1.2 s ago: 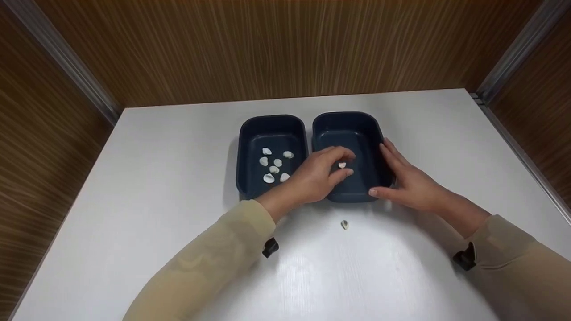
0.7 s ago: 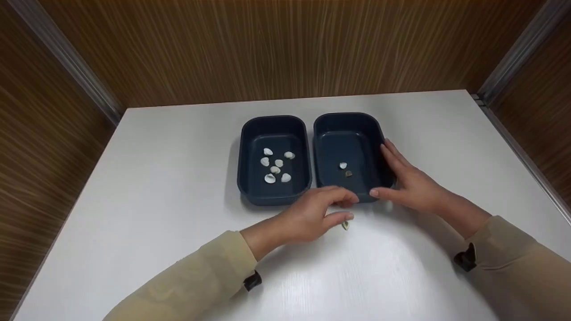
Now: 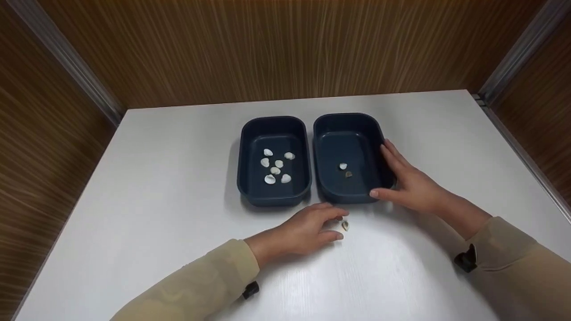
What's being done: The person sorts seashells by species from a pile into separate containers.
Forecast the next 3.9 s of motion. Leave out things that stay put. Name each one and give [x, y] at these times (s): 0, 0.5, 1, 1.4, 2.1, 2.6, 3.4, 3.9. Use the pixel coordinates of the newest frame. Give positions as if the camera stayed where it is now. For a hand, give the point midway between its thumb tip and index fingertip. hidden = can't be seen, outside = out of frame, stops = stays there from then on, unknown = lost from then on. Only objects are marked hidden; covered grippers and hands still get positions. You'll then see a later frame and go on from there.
small white seashell: [345, 226] [345, 226] [345, 226] [344, 227] [346, 231] [346, 236] [346, 233] [355, 194]
left hand: [350, 222] [352, 224] [352, 224] [352, 225] [350, 228] [348, 233] [350, 231] [357, 194]

